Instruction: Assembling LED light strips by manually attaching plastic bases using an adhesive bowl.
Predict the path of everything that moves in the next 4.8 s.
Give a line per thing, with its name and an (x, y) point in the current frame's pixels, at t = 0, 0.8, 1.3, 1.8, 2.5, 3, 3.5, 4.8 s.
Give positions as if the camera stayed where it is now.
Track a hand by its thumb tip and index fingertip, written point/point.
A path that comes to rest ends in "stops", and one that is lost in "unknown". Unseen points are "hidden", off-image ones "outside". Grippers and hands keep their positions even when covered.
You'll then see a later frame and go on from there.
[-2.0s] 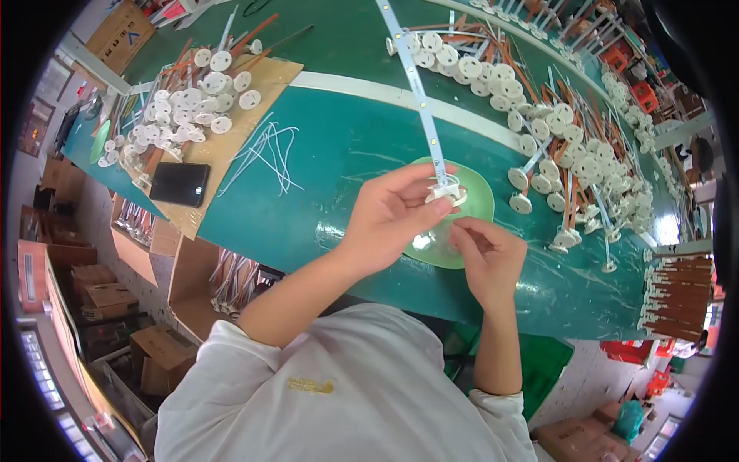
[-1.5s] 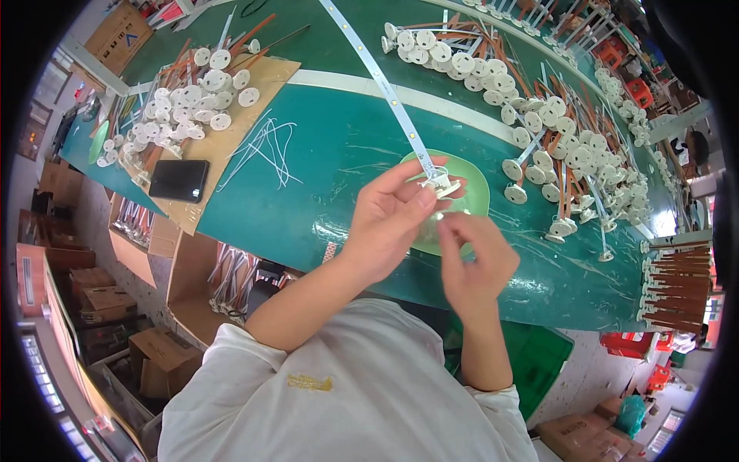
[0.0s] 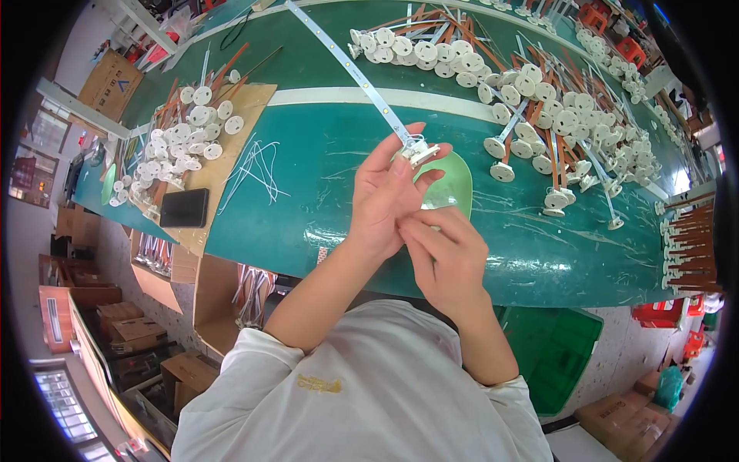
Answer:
LED strip with white round base: (358, 76) (387, 69) (356, 120) (341, 169) (316, 150) (341, 157) (217, 82) hidden
left hand: (399, 155)/(417, 122) (440, 172)/(438, 131) (401, 218)/(416, 175) (399, 278)/(421, 225) (403, 244)/(403, 222) (381, 200)/(399, 200) (298, 160)/(294, 137) (292, 199)/(286, 207)
right hand: (414, 235)/(409, 222) (418, 231)/(419, 223) (454, 251)/(466, 245) (431, 282)/(434, 267) (430, 248)/(431, 239) (417, 226)/(421, 219) (435, 225)/(439, 209) (472, 65)/(470, 46)

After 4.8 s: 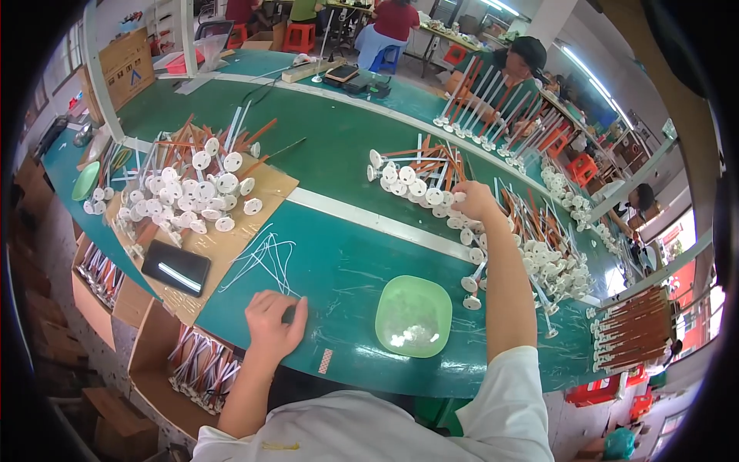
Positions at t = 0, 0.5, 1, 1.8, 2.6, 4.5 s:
LED strip with white round base: (458, 173) (471, 164) (520, 193) (418, 289) (383, 269) (401, 280)
left hand: (304, 301)/(298, 307) (312, 305)/(307, 311) (317, 309)/(313, 314) (400, 372)/(417, 351) (384, 376)/(400, 350) (378, 392)/(390, 361)
right hand: (457, 206)/(459, 188) (479, 210)/(489, 201) (582, 197)/(573, 193) (409, 377)/(417, 365) (410, 372)/(418, 363) (391, 393)/(390, 379)

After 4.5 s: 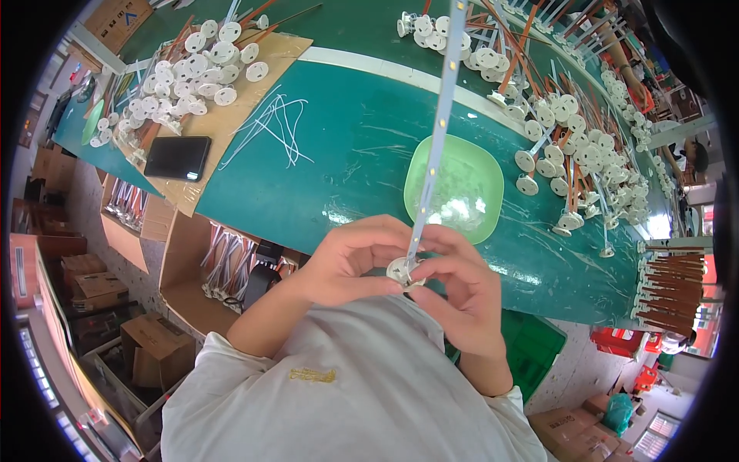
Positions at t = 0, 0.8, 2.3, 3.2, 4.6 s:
LED strip with white round base: (440, 133) (404, 147) hidden hidden hidden
LED strip with white round base: hidden hidden hidden (532, 60) (455, 122)
left hand: (400, 290)/(419, 246) (402, 262)/(422, 219) (106, 111)/(99, 115) (363, 194)/(358, 197) (422, 281)/(447, 220)
right hand: (417, 293)/(417, 273) (429, 267)/(447, 254) (350, 228)/(353, 213) (533, 85)/(535, 84) (452, 272)/(454, 254)

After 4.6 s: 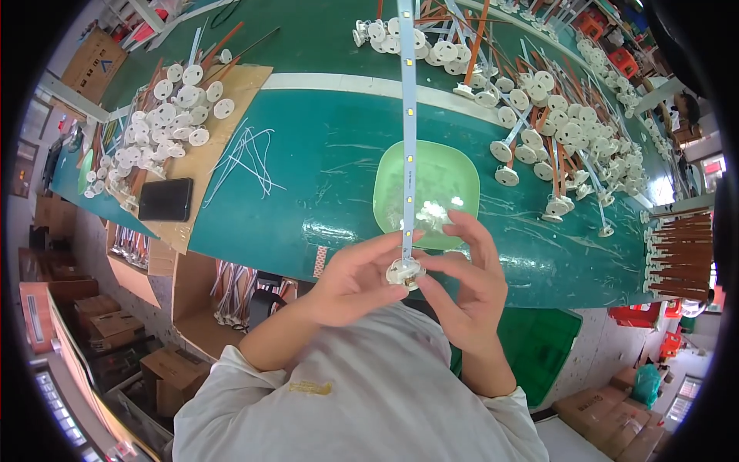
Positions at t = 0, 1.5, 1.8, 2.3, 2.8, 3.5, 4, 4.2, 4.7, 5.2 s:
LED strip with white round base: (410, 127) (426, 121) (220, 36) hidden hidden hidden hidden hidden hidden hidden
LED strip with white round base: hidden hidden hidden hidden hidden (531, 47) (622, 54) (644, 85) (615, 178) (481, 202)
left hand: (401, 292)/(416, 229) (402, 291)/(417, 227) (263, 223)/(259, 150) (102, 169)/(99, 173) (82, 151)/(76, 149) (285, 220)/(279, 224) (286, 225)/(281, 230) (284, 222)/(279, 226) (452, 229)/(444, 178) (419, 238)/(444, 201)
right hand: (430, 280)/(427, 263) (420, 281)/(425, 279) (431, 268)/(426, 263) (341, 251)/(338, 240) (332, 260)/(332, 244) (518, 65)/(516, 62) (589, 50)/(586, 51) (612, 71)/(605, 69) (535, 178)/(535, 164) (512, 208)/(517, 179)

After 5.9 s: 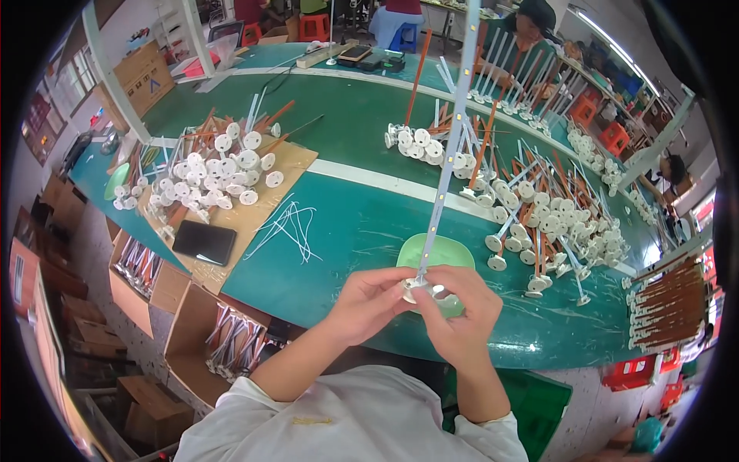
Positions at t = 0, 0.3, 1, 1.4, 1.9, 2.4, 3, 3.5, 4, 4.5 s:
LED strip with white round base: (454, 139) (445, 151) (411, 160) (318, 134) (210, 136) (126, 172) hidden hidden hidden hidden
LED strip with white round base: (484, 144) (484, 144) (484, 144) (484, 144) (484, 144) (484, 144) (484, 144) (484, 144) (478, 140) (501, 272)
left hand: (401, 287)/(422, 270) (400, 295)/(420, 277) (391, 286)/(417, 278) (323, 288)/(338, 259) (227, 255)/(245, 232) (123, 180)/(118, 182) (133, 156)/(130, 145) (332, 283)/(329, 275) (333, 279)/(332, 275) (446, 302)/(468, 289)
right hand: (427, 288)/(435, 275) (426, 293)/(427, 286) (415, 297)/(416, 289) (344, 288)/(340, 275) (325, 307)/(323, 304) (318, 303)/(315, 296) (315, 306)/(315, 299) (505, 182)/(508, 181) (479, 162)/(481, 164) (512, 261)/(507, 263)

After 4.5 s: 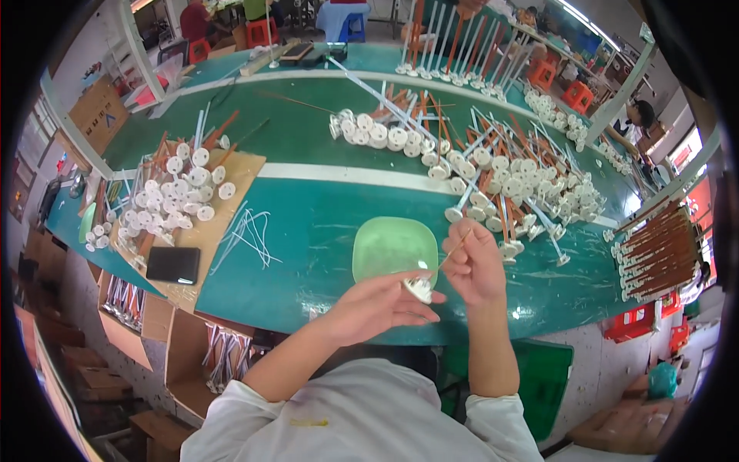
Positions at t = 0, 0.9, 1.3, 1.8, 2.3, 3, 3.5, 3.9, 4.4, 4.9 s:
LED strip with white round base: (458, 245) (458, 193) (461, 199) (383, 201) (376, 203) (96, 207) hidden hidden hidden hidden
LED strip with white round base: (297, 102) (297, 102) (297, 102) (297, 102) (297, 102) (297, 102) (297, 102) (297, 102) (297, 102) (315, 74)
left hand: (404, 285)/(428, 268) (385, 312)/(398, 292) (390, 321)/(396, 286) (384, 321)/(385, 291) (385, 329)/(392, 300) (100, 228)/(96, 224) (99, 230)/(99, 234) (84, 198)/(75, 198) (261, 263)/(257, 256) (267, 221)/(246, 191)
right hand: (470, 231)/(464, 235) (405, 318)/(407, 304) (407, 316)/(408, 306) (401, 321)/(408, 305) (402, 323)/(405, 319) (398, 308)/(402, 304) (398, 302)/(403, 299) (407, 312)/(410, 310) (347, 156)/(339, 130) (327, 65)/(336, 66)

